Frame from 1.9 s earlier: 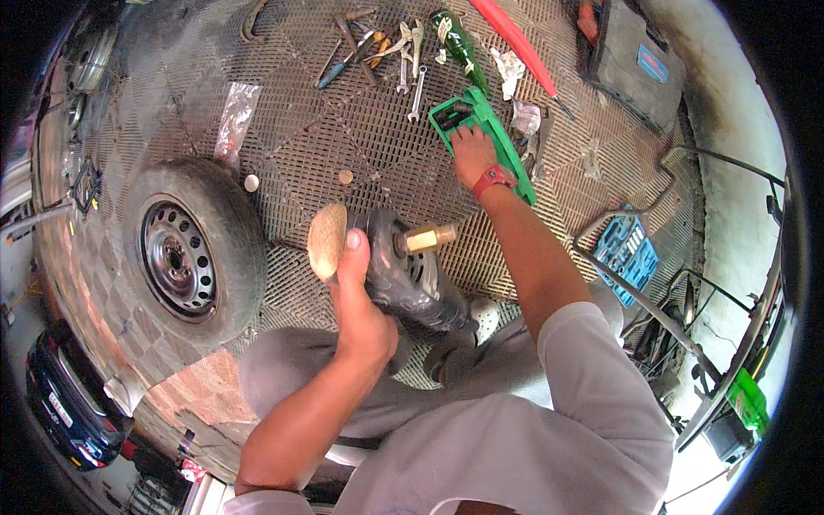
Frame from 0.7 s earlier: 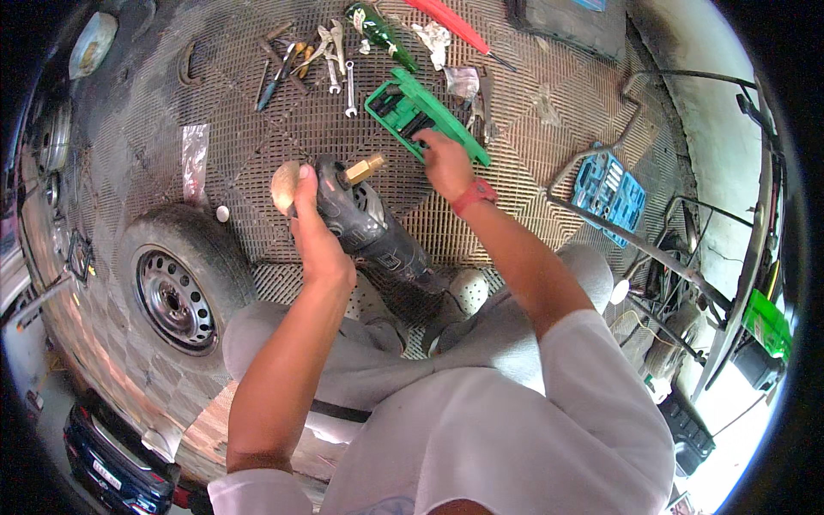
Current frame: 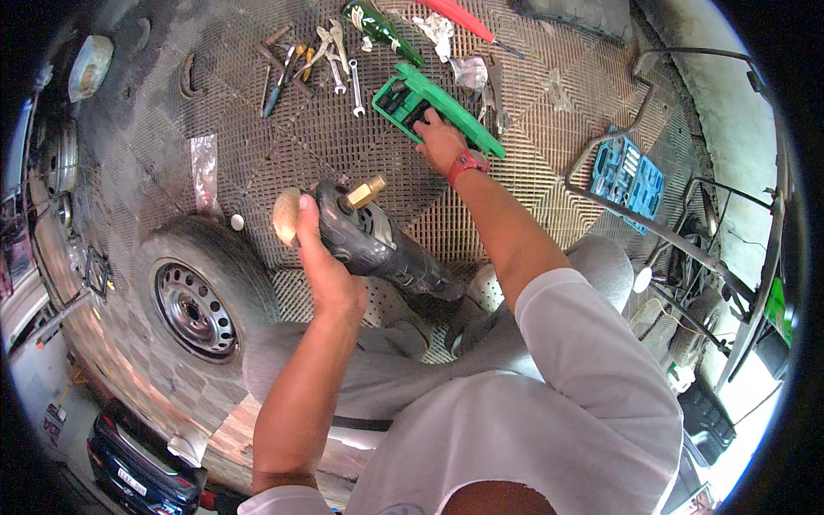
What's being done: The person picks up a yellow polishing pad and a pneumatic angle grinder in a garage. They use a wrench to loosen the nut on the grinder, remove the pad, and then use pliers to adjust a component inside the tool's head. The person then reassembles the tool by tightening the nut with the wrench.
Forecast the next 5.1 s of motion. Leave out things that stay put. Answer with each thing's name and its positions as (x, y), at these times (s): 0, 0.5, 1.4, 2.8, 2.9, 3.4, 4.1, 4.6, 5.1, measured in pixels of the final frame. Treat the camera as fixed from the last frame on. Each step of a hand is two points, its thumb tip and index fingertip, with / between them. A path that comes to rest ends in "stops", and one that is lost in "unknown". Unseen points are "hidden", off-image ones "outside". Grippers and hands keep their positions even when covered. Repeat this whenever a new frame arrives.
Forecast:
dark gray angle grinder: (373, 245) (394, 243) (390, 244) (395, 228) (390, 225) (393, 241) (393, 241) (390, 234) (393, 229)
slim black deep socket: (438, 129) (431, 126) (447, 138) (444, 138) (469, 109) (434, 133) stops
thick black deep socket: hidden hidden hidden hidden (452, 145) (459, 143) (463, 141) (435, 140) (431, 152)
left hand: (300, 200)/(328, 193) (315, 185)/(333, 181) (323, 185)/(341, 184) (332, 162)/(352, 166) (321, 162)/(344, 164) (324, 177)/(338, 175) (335, 180)/(349, 180) (331, 166)/(347, 171) (341, 163)/(357, 167)
right hand: (424, 147)/(422, 132) (430, 150)/(424, 134) (436, 137)/(439, 131) (457, 147)/(452, 124) (472, 125)/(468, 105) (443, 163)/(437, 141) (448, 137)/(467, 139) (440, 139)/(446, 121) (432, 158)/(428, 148)

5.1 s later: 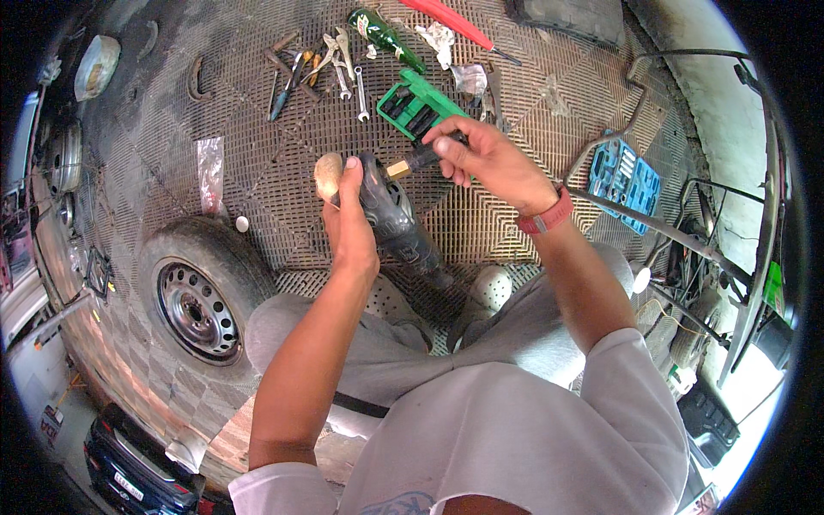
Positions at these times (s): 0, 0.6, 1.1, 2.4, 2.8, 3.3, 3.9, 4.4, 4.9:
dark gray angle grinder: (397, 225) (408, 226) (398, 217) (421, 231) (400, 213) (422, 179) (397, 182) stops
thick black deep socket: (433, 151) (431, 162) (411, 168) (446, 162) (435, 162) (429, 164) (424, 166) (426, 167) (417, 161)
silver locking pliers: (335, 53) (335, 53) (335, 53) (335, 53) (335, 53) (335, 53) (335, 53) (340, 58) (328, 175)
left hand: (348, 161)/(362, 167) (364, 161)/(372, 168) (343, 161)/(372, 155) (373, 163)/(385, 170) (369, 167)/(367, 171) outside/(397, 15) (347, 84)/(333, 66) (357, 88)/(333, 68) (329, 191)/(342, 171)
right hand: (434, 156)/(430, 147) (455, 122)/(443, 131) (446, 90)/(445, 137) (441, 135)/(405, 153) (419, 144)/(388, 168) (461, 124)/(432, 141) (405, 151)/(411, 168) (403, 157)/(411, 168) (400, 152)/(412, 155)

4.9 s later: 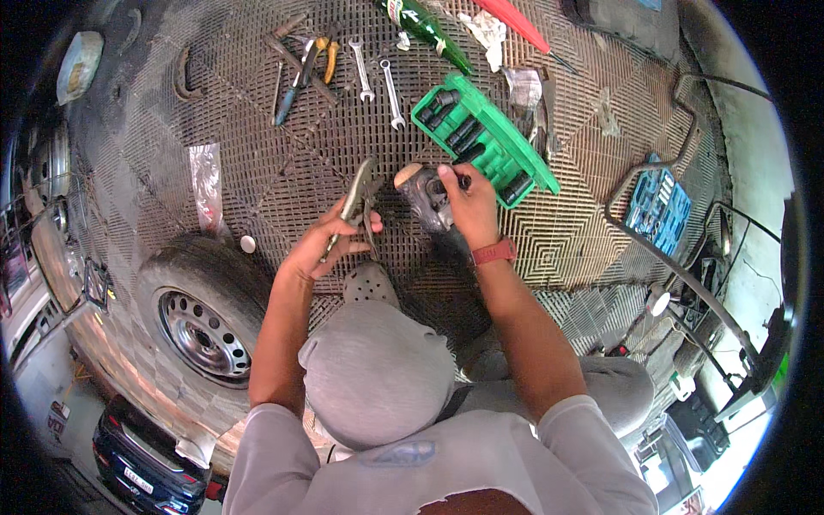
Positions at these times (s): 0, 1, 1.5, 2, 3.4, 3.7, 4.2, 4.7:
dark gray angle grinder: (435, 210) (464, 242) (459, 241) (462, 245) (445, 229) (447, 225) (450, 227) (444, 216)
silver locking pliers: (357, 206) (421, 213) (424, 216) (424, 215) (423, 211) (424, 208) (425, 214) (430, 217)
left hand: (357, 224)/(370, 191) (417, 207)/(428, 212) (419, 211)/(429, 213) (421, 213)/(432, 212) (426, 222)/(419, 210) (433, 231)/(422, 217) (429, 217)/(434, 229) (435, 214)/(444, 227)
right hand: (443, 173)/(453, 175) (450, 178)/(459, 173) (450, 176)/(465, 177) (453, 178)/(463, 175) (464, 150)/(463, 169) (461, 149)/(461, 167) stops

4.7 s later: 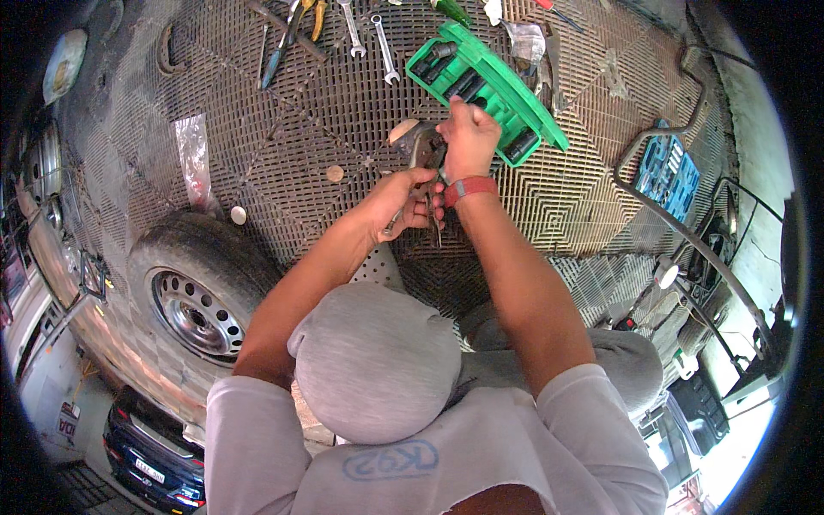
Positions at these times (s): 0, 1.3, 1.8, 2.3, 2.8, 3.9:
dark gray angle grinder: (440, 174) (444, 188) (447, 194) (454, 197) (453, 198) (438, 195)
silver locking pliers: (425, 174) (412, 177) (397, 185) stops
left hand: (430, 172)/(440, 187) (421, 184)/(428, 198) (424, 183)/(429, 198) (422, 184)/(429, 198) (419, 186)/(426, 200) (412, 188)/(422, 202)
right hand: (455, 96)/(452, 127) (437, 118)/(435, 137) (455, 135)/(448, 127) (453, 154)/(458, 133) (517, 117)/(476, 114) (427, 154)/(435, 141)

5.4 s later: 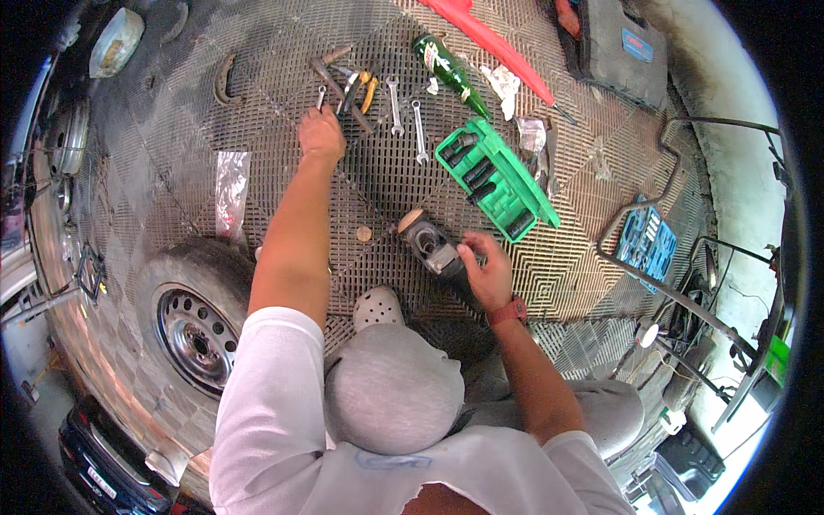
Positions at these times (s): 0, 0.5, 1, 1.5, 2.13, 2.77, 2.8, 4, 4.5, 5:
dark gray angle grinder: (445, 260) (445, 260) (445, 260) (445, 260) (445, 260) (425, 229) (424, 228) (420, 241) (450, 269) (450, 269)
thick black deep socket: (431, 242) (431, 242) hidden hidden hidden hidden hidden (428, 246) (514, 209) (502, 204)
blue-handled ratchet wrench: (344, 103) (379, 170) (459, 229) (471, 269) (459, 270) (476, 263) (480, 259) (444, 202) stops
left hand: (332, 129)/(323, 114) (380, 169)/(381, 170) (429, 236)/(424, 220) (390, 201)/(388, 187) (400, 200)/(398, 178) (417, 254)/(421, 234) (417, 253)/(421, 234) (419, 265)/(406, 230) (403, 261)/(389, 233) (393, 245)/(381, 226)
right hand: (460, 249)/(467, 238) (435, 205)/(436, 198) (476, 177)/(451, 170) (458, 225)/(448, 217) (437, 246)/(436, 244) (428, 254)/(432, 243) (428, 254)/(433, 242) (426, 259)/(429, 239) (509, 206)/(513, 211) (530, 202)/(537, 200)

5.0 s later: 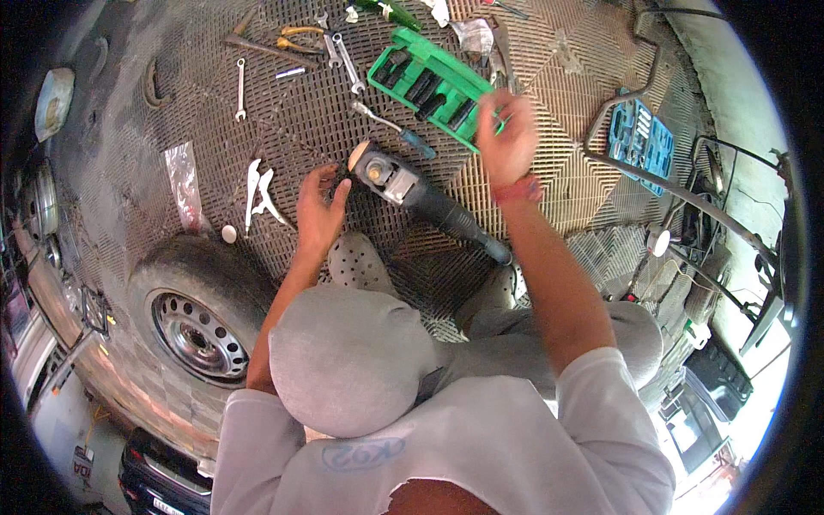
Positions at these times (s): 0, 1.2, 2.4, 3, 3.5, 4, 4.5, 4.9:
silver locking pliers: (260, 193) (257, 192) (318, 206) (346, 199) (357, 185) (366, 185) stops
dull gray locking pliers: (502, 54) (508, 42) (493, 172) (500, 172) stops
left hand: (347, 186)/(330, 169) (287, 219)/(245, 215) (327, 226)/(328, 220) (358, 216)/(359, 210) (370, 200)/(363, 197) (381, 207)/(369, 206) (378, 213)/(371, 210) (373, 209)/(371, 212)
right hand: (482, 102)/(491, 99) (515, 54)/(523, 66) (494, 187)/(507, 165) (422, 222)/(433, 179) (421, 219)/(431, 185) stops

